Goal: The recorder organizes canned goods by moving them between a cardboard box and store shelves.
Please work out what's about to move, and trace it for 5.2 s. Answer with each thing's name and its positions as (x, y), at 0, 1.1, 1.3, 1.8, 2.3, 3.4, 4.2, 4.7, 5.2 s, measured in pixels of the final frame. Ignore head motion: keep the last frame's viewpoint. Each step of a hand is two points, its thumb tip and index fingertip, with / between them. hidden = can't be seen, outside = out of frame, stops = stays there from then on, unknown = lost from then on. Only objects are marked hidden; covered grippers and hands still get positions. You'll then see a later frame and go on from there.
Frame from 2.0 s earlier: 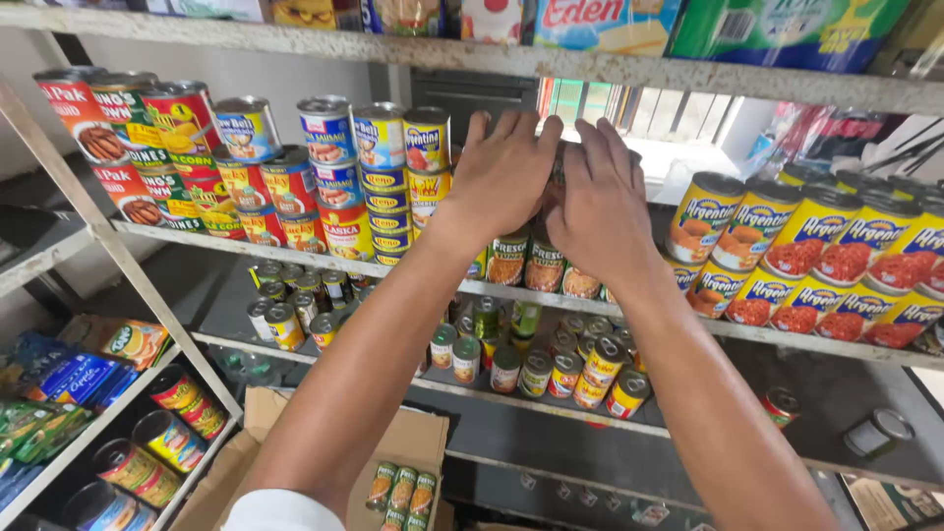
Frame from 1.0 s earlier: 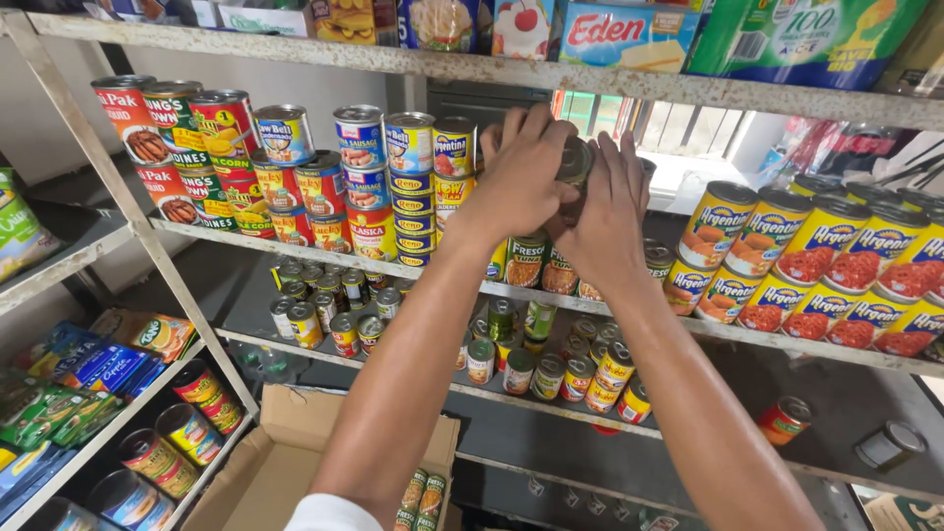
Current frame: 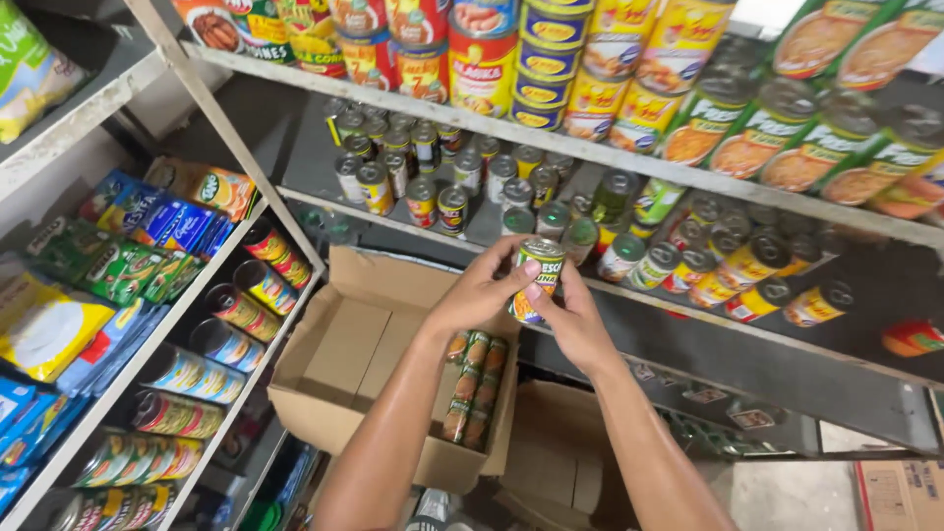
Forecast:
green Fresca tuna can: (537, 280) (442, 365) (447, 370) (456, 377) (457, 372) (452, 369) hidden hidden hidden
green Fresca tuna can: (819, 37) (819, 37) (819, 37) (819, 37) (819, 37) (819, 37) (819, 37) (819, 37) outside
left hand: (534, 267)/(540, 242) (444, 371)/(443, 364) (452, 375)/(450, 374) (461, 384)/(455, 388) (459, 381)/(451, 382) (456, 370)/(431, 357) (468, 273)/(470, 259) (784, 130)/(796, 85) outside
right hand: (530, 285)/(531, 254) (429, 381)/(449, 371) (436, 390)/(453, 381) (449, 383)/(464, 377) (454, 386)/(460, 372) (454, 376)/(458, 369) (495, 286)/(498, 271) (831, 128)/(890, 75) outside

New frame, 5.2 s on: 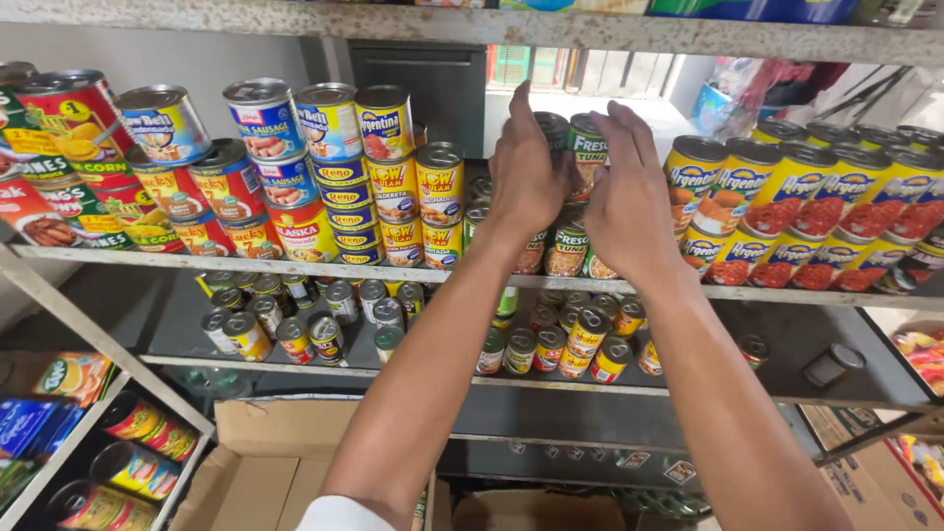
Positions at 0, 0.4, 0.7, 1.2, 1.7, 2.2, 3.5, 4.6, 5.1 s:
green Fresca tuna can: (550, 143) (547, 140) (534, 213) (414, 346) (383, 393) (365, 438) (348, 487) outside outside
left hand: (569, 160)/(518, 83) (571, 161)/(499, 104) (530, 222)/(461, 161) (323, 326)/(322, 325) (255, 369)/(259, 374) (308, 430)/(318, 414) (249, 453)/(303, 436) (361, 527)/(365, 530) outside
right hand: (605, 176)/(596, 116) (581, 189)/(620, 130) (512, 251)/(531, 175) (383, 335)/(324, 351) (325, 382)/(309, 369) (338, 406)/(317, 415) (334, 456)/(325, 455) outside/(353, 528) outside

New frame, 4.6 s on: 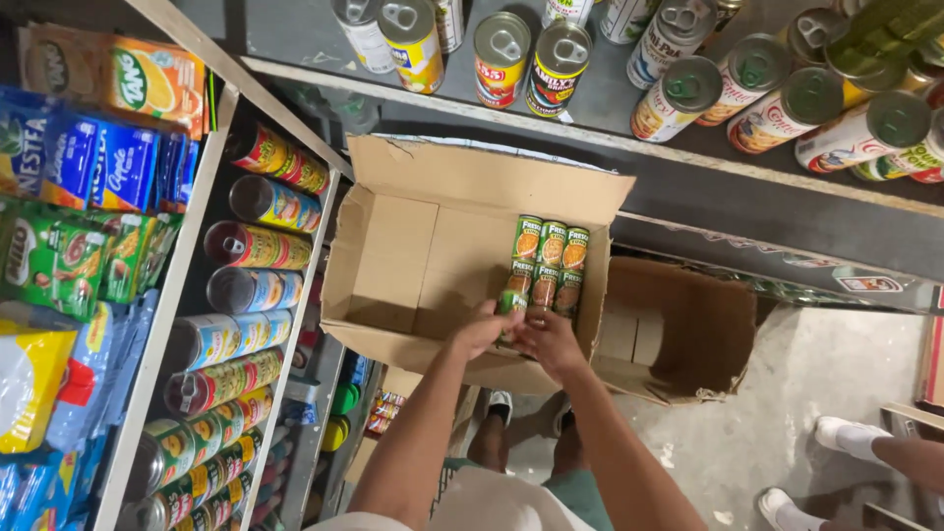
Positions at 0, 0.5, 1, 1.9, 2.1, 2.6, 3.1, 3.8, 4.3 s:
left hand: (521, 315)/(519, 313) (516, 332)/(515, 327) (514, 329)/(499, 319) (519, 314)/(494, 295) (514, 296)/(489, 281) (578, 284)/(573, 278) (751, 243)/(743, 233) unknown
right hand: (518, 323)/(514, 315) (515, 331)/(513, 336) (523, 338)/(513, 335) (531, 329)/(532, 326) (537, 323)/(541, 317) (578, 314)/(575, 302) (694, 277)/(681, 258) unknown

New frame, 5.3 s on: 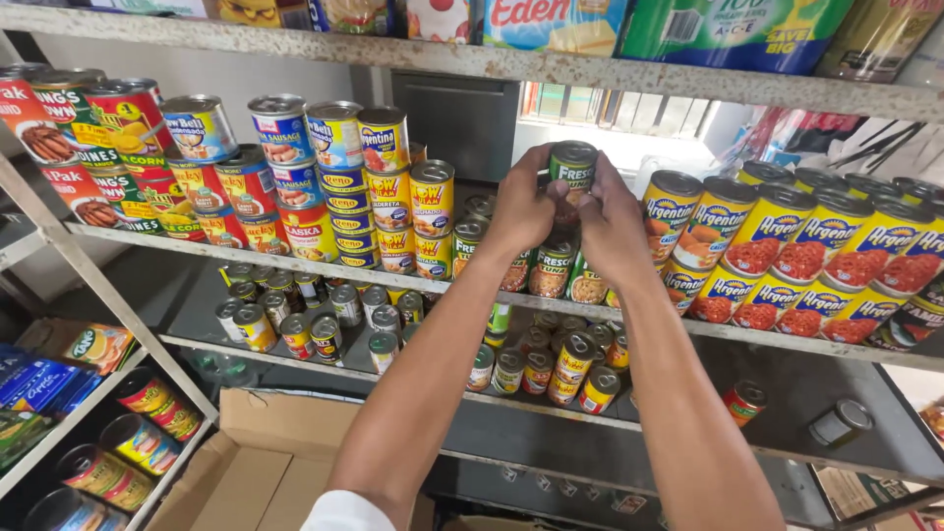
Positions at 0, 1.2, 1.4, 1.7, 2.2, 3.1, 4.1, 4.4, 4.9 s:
green Fresca tuna can: (572, 177) (565, 142) (534, 148) (501, 172) (421, 229) (254, 295) (103, 332) (126, 336) (104, 356)
green Fresca tuna can: hidden hidden (585, 187) (555, 217) (504, 297) (369, 346) (267, 387) (263, 395) (295, 363)
left hand: (561, 183)/(558, 146) (588, 168)/(553, 100) (555, 161)/(510, 108) (510, 178)/(477, 125) (446, 198)/(442, 181) (298, 275)/(289, 267) (109, 313)/(149, 307) (113, 302)/(171, 300) (132, 359)/(201, 327)
right hand: (580, 195)/(588, 147) (591, 191)/(600, 124) (558, 186)/(592, 128) (527, 228)/(558, 180) (467, 328)/(478, 275) (318, 361)/(345, 327) (207, 396)/(227, 352) (196, 404)/(219, 352) (218, 361)/(282, 320)

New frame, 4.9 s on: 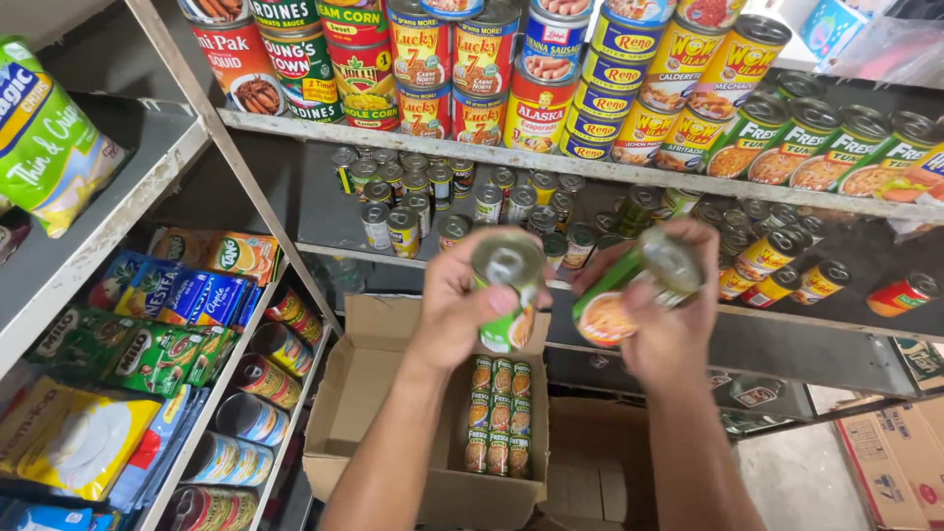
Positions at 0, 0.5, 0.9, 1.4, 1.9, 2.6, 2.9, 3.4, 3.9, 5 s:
green Fresca tuna can: (506, 292) (531, 317) (522, 325) (467, 345) (448, 391) (463, 409) (463, 416) (462, 408) (462, 400) (451, 410)
green Fresca tuna can: (637, 289) (590, 257) (568, 273) (487, 310) (457, 352) (465, 369) (466, 376) (466, 377) (459, 375) (459, 375)
left hand: (509, 293)/(531, 247) (584, 331)/(553, 274) (568, 335)/(547, 293) (493, 348)/(474, 330) (455, 377)/(454, 369) (467, 393)/(466, 396) (466, 396)/(465, 402) (463, 392)/(452, 382) (470, 394)/(450, 395) (475, 391)/(471, 391)
right hand: (611, 293)/(650, 238) (572, 262)/(603, 204) (560, 268)/(576, 222) (480, 325)/(475, 305) (453, 366)/(450, 357) (461, 384)/(466, 377) (460, 385)/(463, 384) (461, 388)/(467, 392) (484, 389)/(488, 388) (485, 408)/(496, 392)

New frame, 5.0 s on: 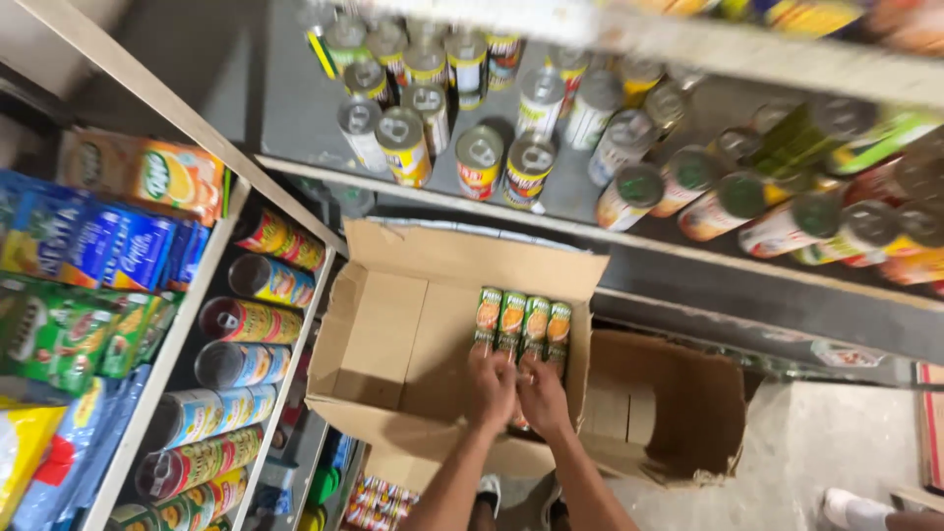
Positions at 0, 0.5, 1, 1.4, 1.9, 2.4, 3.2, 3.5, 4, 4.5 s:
left hand: (504, 360)/(500, 356) (652, 423)/(638, 365) (701, 412)/(688, 396) (868, 448)/(811, 375) outside outside unknown
right hand: (515, 378)/(529, 356) (642, 369)/(585, 353) (753, 432)/(685, 417) (917, 475)/(841, 396) outside outside unknown

